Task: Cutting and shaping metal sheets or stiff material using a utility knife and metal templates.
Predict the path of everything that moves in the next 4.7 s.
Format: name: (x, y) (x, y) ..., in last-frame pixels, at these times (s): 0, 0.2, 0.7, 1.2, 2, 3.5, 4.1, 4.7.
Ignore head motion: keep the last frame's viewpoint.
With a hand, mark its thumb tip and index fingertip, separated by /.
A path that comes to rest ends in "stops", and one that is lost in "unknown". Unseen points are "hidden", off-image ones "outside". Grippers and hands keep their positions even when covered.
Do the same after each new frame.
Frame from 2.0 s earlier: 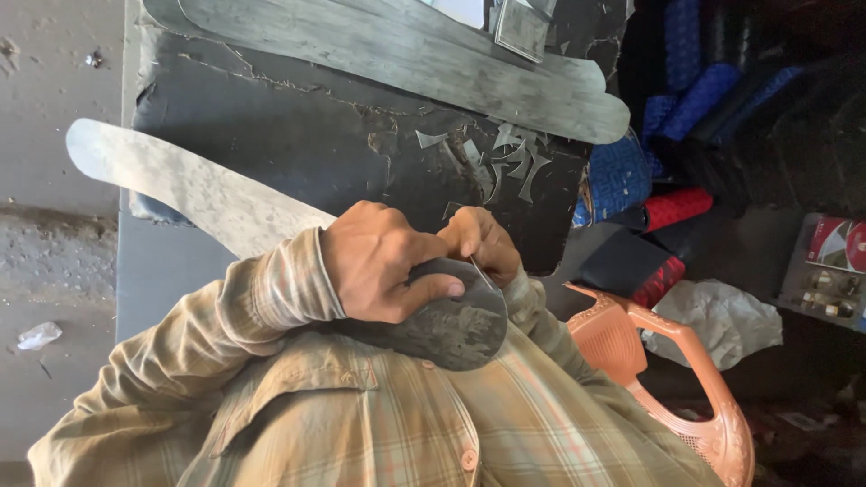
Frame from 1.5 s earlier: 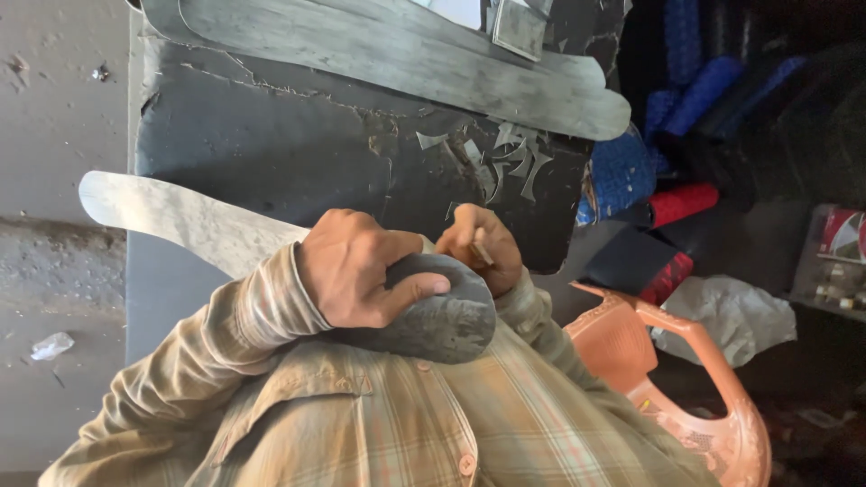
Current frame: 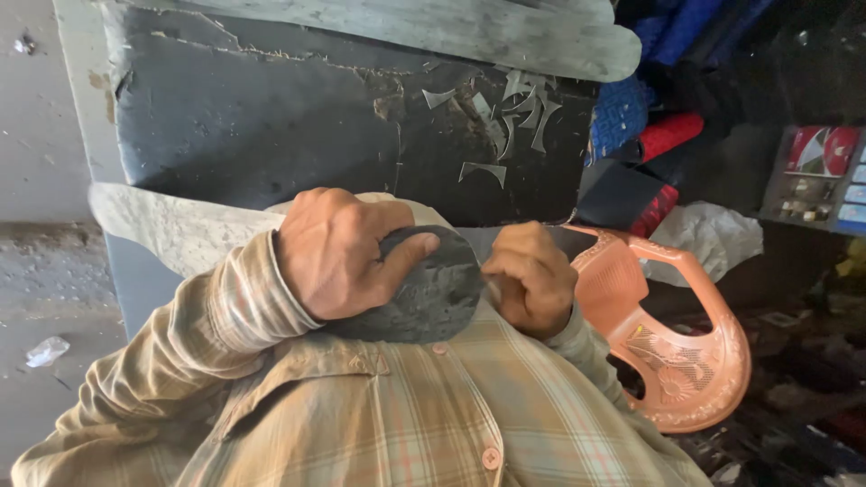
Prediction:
long grey strip with rounded ends: (392, 277) (406, 273) (423, 241) (412, 182) (451, 263) (399, 221) (412, 282) (429, 313)
utility blade with yellow grip: (489, 287) (472, 283) (495, 251) (524, 211) hidden hidden (536, 240) (512, 284)
left hand: (426, 250)/(410, 235) (419, 240)/(409, 232) (421, 172)/(384, 206) (417, 49)/(403, 115) (512, 192)/(495, 211) (392, 235)/(422, 189) (399, 297)/(432, 259) (460, 296)/(475, 277)
right hand: (487, 258)/(489, 262) (482, 267)/(487, 268) (479, 249)/(490, 253) (535, 216)/(557, 207) (535, 275)/(551, 278) (524, 220)/(522, 224) (546, 210)/(551, 212) (529, 255)/(519, 267)

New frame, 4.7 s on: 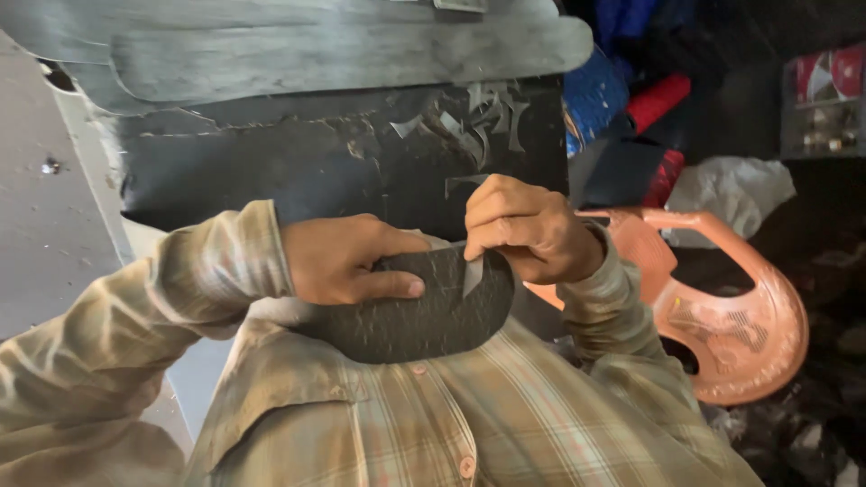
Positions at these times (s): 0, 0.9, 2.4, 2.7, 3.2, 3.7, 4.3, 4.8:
long grey strip with rounded ends: (399, 314) (422, 290) (397, 263) (397, 277) (398, 273) (430, 256) (392, 157) (316, 81)
utility blade with yellow grip: (472, 273) (514, 281) (474, 189) (420, 191) stops
left hand: (421, 293)/(441, 275) (418, 283)/(407, 266) (399, 257)/(395, 256) (409, 269)/(409, 256) (397, 248)/(388, 249) (412, 268)/(387, 233) (309, 198)/(315, 158) (348, 181)/(325, 133)
right hand: (486, 244)/(471, 256) (500, 257)/(512, 258) (493, 186)/(489, 187) (521, 182)/(498, 178) (508, 212)/(508, 218) (561, 170)/(560, 175) (758, 110)/(719, 80) (556, 94)/(561, 79)

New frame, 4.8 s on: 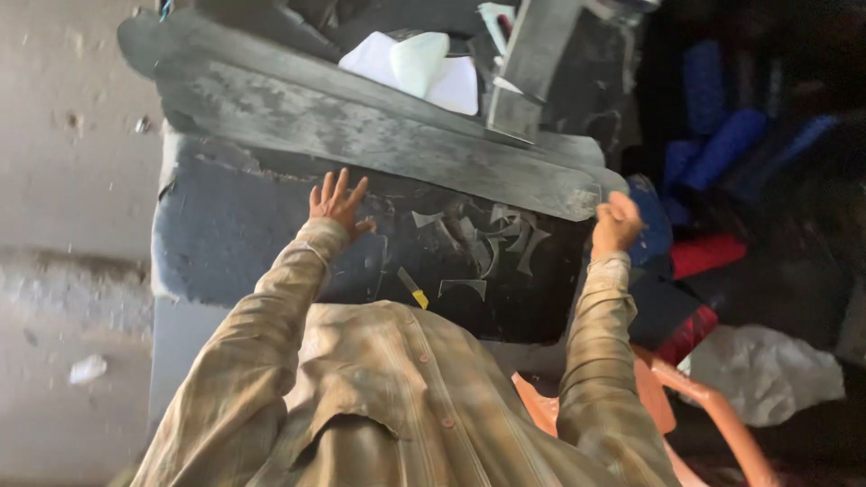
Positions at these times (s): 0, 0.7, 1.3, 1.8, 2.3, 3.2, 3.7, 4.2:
utility blade with yellow grip: (413, 287) (413, 287) (413, 287) (413, 287) (417, 267) (354, 219) (351, 197) (362, 175)
long grey strip with square ends: (539, 47) (562, 4) (527, 15) (290, 208) (240, 218) (176, 189) (251, 200) hidden
left hand: (372, 227)/(365, 177) (420, 214)/(413, 196) (406, 189)/(415, 155) (87, 338)/(80, 329) (7, 336)/(18, 333) (340, 260)/(330, 207) (350, 245)/(343, 190) unknown
right hand: (603, 203)/(612, 191) (560, 21)/(577, 31) (475, 106)/(468, 125) (502, 199)/(498, 206) (434, 274)/(440, 266) (388, 229)/(392, 226) (381, 215)/(380, 207) (384, 192)/(381, 180)

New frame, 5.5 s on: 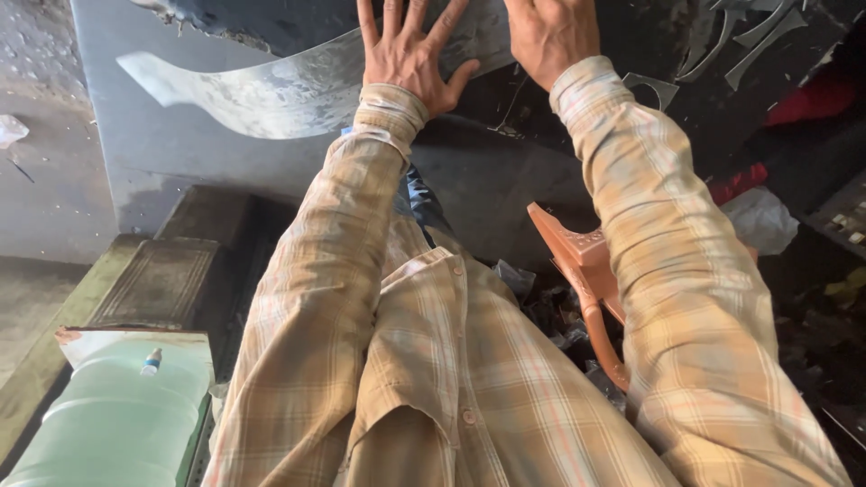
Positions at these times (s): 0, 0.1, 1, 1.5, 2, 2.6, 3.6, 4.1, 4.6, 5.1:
utility blade with yellow grip: hidden hidden (517, 79) (502, 98) (544, 104) (499, 219) stops
long grey strip with square ends: (318, 88) (317, 91) (334, 93) (359, 98) (476, 104) (565, 244) (582, 261) (576, 265) (594, 267) (590, 290)
left hand: (474, 63)/outside (472, 64)/outside (471, 82)/(467, 7) (475, 90)/(474, 10) (491, 97)/(457, 59) (586, 216)/(577, 197) (584, 243)/(574, 225) (580, 258)/(555, 239) (591, 272)/(574, 239) (590, 273)/(567, 242)

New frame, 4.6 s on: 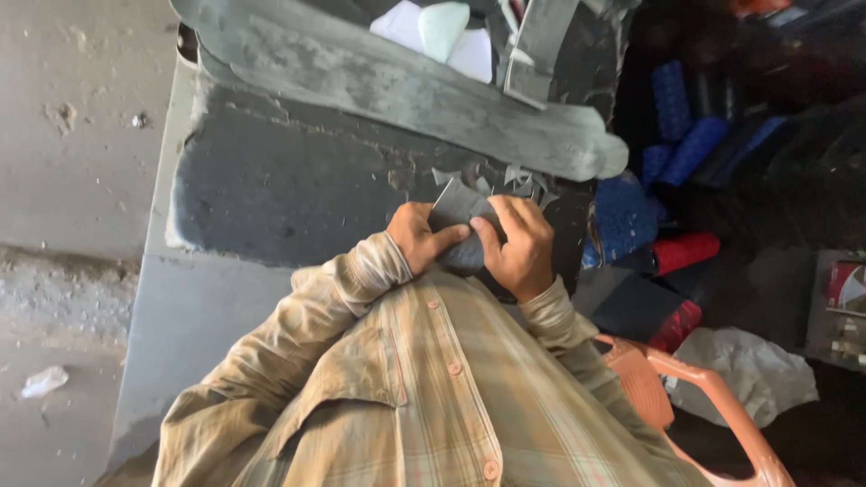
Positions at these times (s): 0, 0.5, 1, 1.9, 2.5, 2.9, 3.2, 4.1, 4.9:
long grey strip with square ends: (460, 223) (462, 235) (475, 248) (496, 253) (506, 250) (505, 254) (499, 244) (480, 222) (476, 223)
left hand: (463, 231)/(455, 225) (471, 239)/(458, 236) (479, 250)/(470, 236) (492, 253)/(467, 244) (494, 253)/(478, 244) (494, 254)/(478, 245) (494, 250)/(486, 245) (475, 215)/(465, 214) (476, 231)/(454, 209)
right hand: (477, 218)/(491, 195) (464, 220)/(465, 189) (469, 235)/(465, 207) (465, 218)/(497, 222) (493, 206)/(519, 226) (500, 206)/(517, 232) (503, 210)/(526, 229) (513, 207)/(524, 194) (494, 221)/(509, 200)

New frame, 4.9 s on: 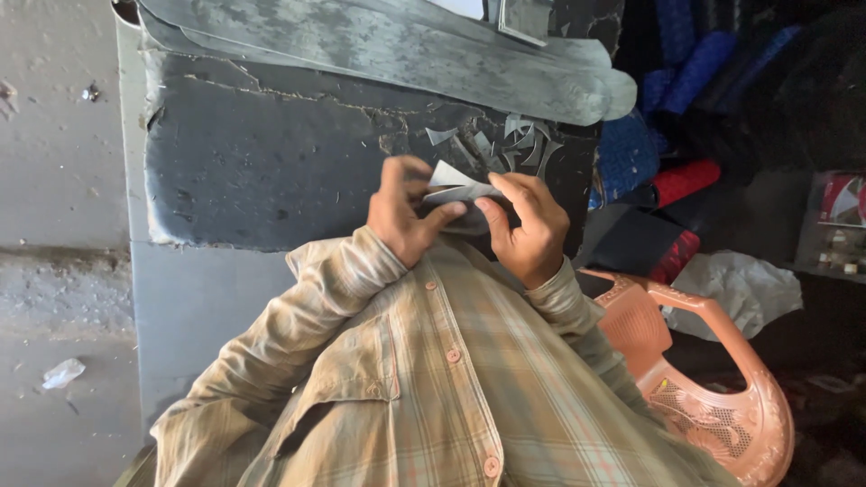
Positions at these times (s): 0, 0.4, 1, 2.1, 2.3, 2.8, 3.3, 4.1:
long grey strip with square ends: (460, 200) (456, 215) (448, 214) (419, 226) (412, 219) (426, 237) (454, 227) (440, 224)
small curved grey offcut: hidden hidden hidden hidden hidden hidden (415, 208) (434, 75)
left hand: (461, 208)/(435, 184) (441, 227)/(439, 186) (436, 223)/(431, 183) (419, 241)/(418, 214) (418, 240)/(416, 219) (419, 251)/(426, 229) (421, 230)/(424, 218) (405, 118)/(408, 86)
right hand: (480, 198)/(496, 174) (461, 220)/(489, 180) (459, 210)/(485, 169) (430, 236)/(428, 213) (429, 235)/(425, 216) (442, 252)/(445, 234) (442, 237)/(432, 223) (462, 220)/(452, 215)

